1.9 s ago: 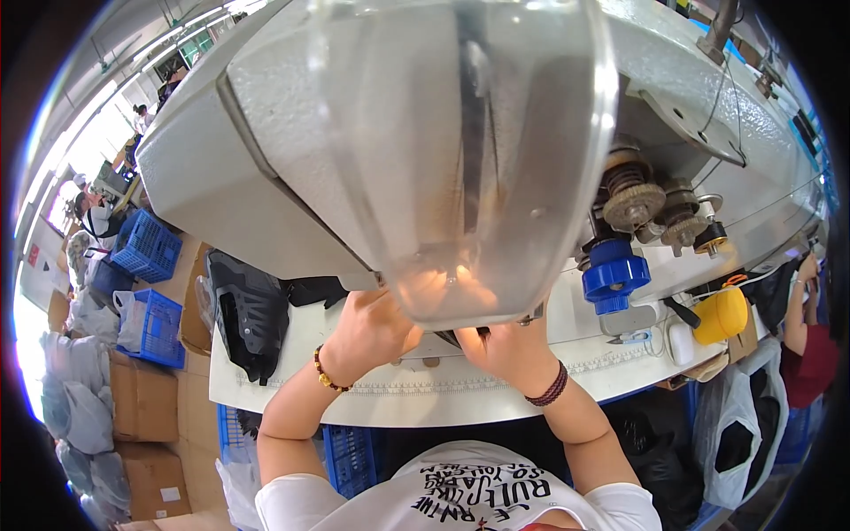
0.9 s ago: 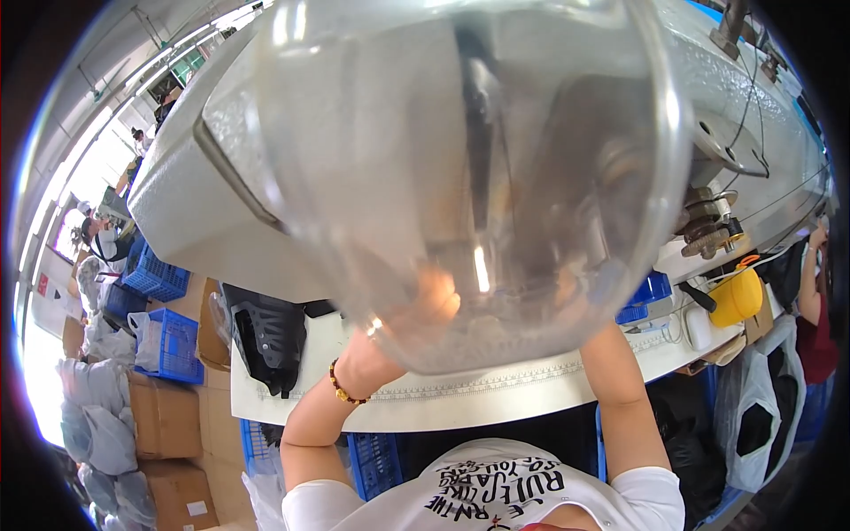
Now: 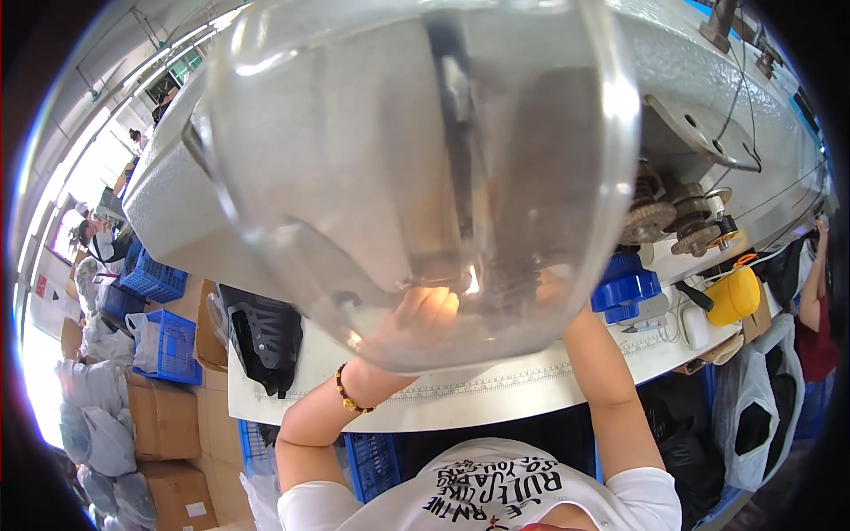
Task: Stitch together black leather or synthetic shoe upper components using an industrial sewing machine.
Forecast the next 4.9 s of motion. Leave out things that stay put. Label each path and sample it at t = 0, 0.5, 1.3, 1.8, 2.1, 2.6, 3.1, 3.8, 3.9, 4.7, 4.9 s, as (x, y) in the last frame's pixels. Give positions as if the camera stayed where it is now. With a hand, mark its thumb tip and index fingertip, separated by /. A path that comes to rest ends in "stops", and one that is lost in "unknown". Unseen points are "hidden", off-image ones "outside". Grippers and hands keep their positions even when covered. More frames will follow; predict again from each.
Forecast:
black shoe upper: (491, 309) (479, 324) (458, 350) (452, 350) (460, 350) (460, 353) (459, 353) (434, 336) (435, 337) (420, 295) (428, 292)
left hand: (431, 322)/(439, 315) (374, 296)/(364, 275) (447, 340)/(464, 309) (448, 337)/(445, 322) (441, 341)/(452, 322) (446, 353)/(454, 334) (441, 355)/(448, 342) (420, 328)/(446, 310) (417, 327)/(444, 310) (437, 340)/(434, 321) (434, 331)/(443, 313)
right hand: (489, 275)/(484, 262) (477, 324)/(474, 317) (501, 306)/(492, 290) (490, 314)/(483, 294) (495, 316)/(485, 294) (492, 317)/(482, 301) (499, 313)/(492, 291) (488, 320)/(463, 289) (485, 320)/(469, 297) (475, 345)/(469, 338) (468, 353)/(462, 347)

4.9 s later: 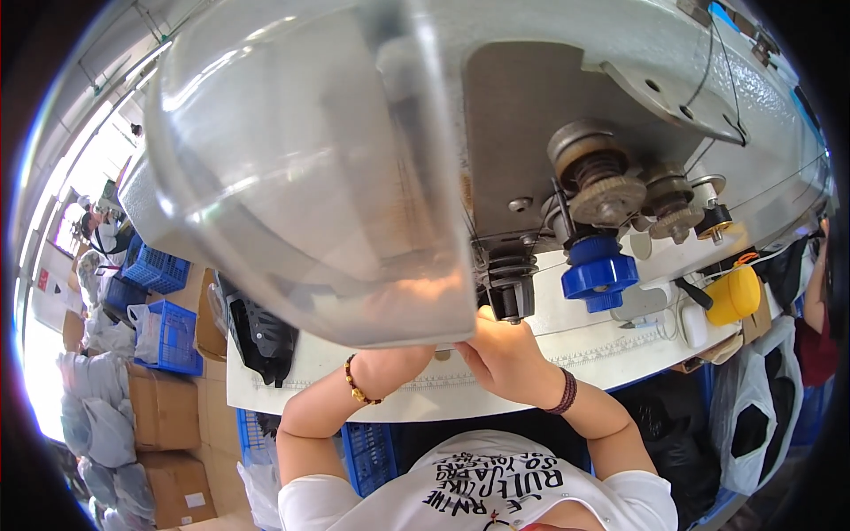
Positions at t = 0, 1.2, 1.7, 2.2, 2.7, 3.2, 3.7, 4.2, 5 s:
black shoe upper: (422, 281) (447, 273) (448, 270) (444, 276) (453, 291) (461, 305) (468, 318) (473, 312) (481, 303)
left hand: (427, 321)/(436, 302) (438, 319)/(439, 307) (427, 297)/(430, 289) (428, 298)/(434, 292) (378, 263)/(387, 247) (418, 312)/(431, 292) (427, 311)/(428, 304) (403, 313)/(381, 260) (455, 336)/(440, 316)
right hand: (461, 343)/(455, 337) (490, 305)/(483, 299) (484, 311)/(485, 305) (481, 301)/(484, 298) (444, 330)/(440, 300) (477, 307)/(469, 289) (476, 300)/(476, 285) (452, 341)/(453, 317) (502, 286)/(499, 262)

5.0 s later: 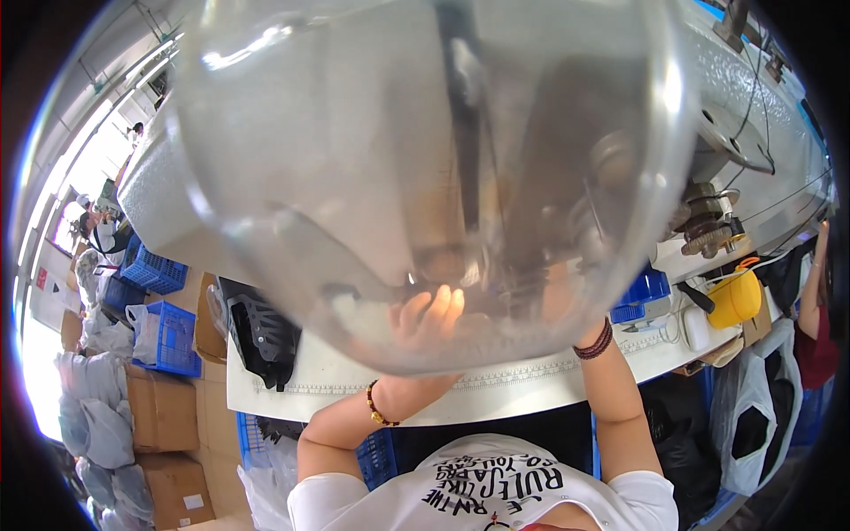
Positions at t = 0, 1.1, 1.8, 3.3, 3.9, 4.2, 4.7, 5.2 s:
black shoe upper: (489, 308) (485, 307) (491, 300) (498, 309) (477, 326) (479, 324) (477, 332) (482, 337)
left hand: (462, 341)/(448, 321) (452, 344)/(463, 328) (452, 330)/(460, 311) (448, 327)/(461, 306) (443, 329)/(443, 321) (434, 324)/(456, 299) (423, 328)/(436, 322) (435, 340)/(447, 327)
right hand: (509, 291)/(506, 266) (505, 300)/(497, 276) (509, 297)/(505, 266) (510, 309)/(507, 292) (491, 327)/(490, 308) (492, 323)/(492, 306) (499, 330)/(492, 322) (500, 332)/(492, 322)

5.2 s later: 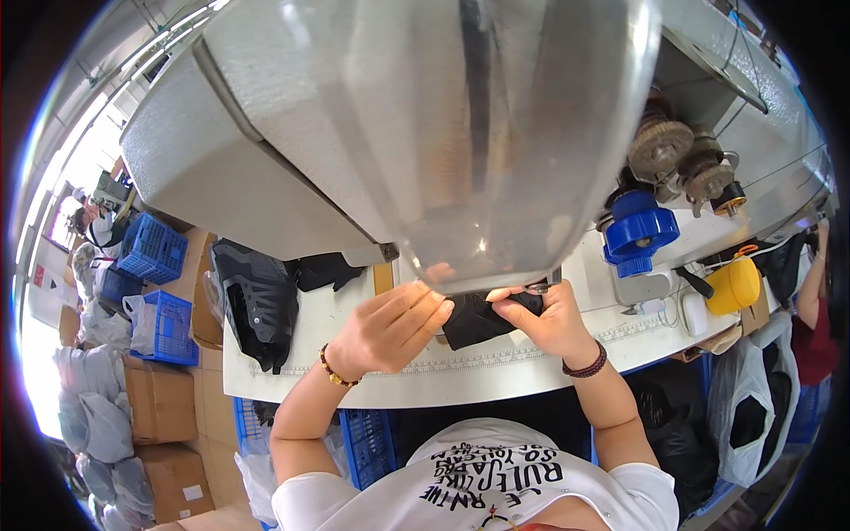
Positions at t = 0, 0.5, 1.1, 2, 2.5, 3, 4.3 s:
black shoe upper: (481, 313) (482, 309) (493, 313) (519, 312) (491, 285) (493, 277) (596, 293)
left hand: (433, 316)/(445, 303) (431, 313)/(445, 299) (423, 291)/(442, 274) (419, 267)/(437, 255) (426, 270)/(439, 263) (434, 289)/(442, 269) (494, 317)/(564, 290)
right hand: (498, 308)/(490, 299) (502, 298)/(497, 289) (498, 283)/(499, 267) (497, 273)/(501, 251) (492, 302)/(484, 287) (505, 279)/(502, 252) (654, 342)/(658, 326)

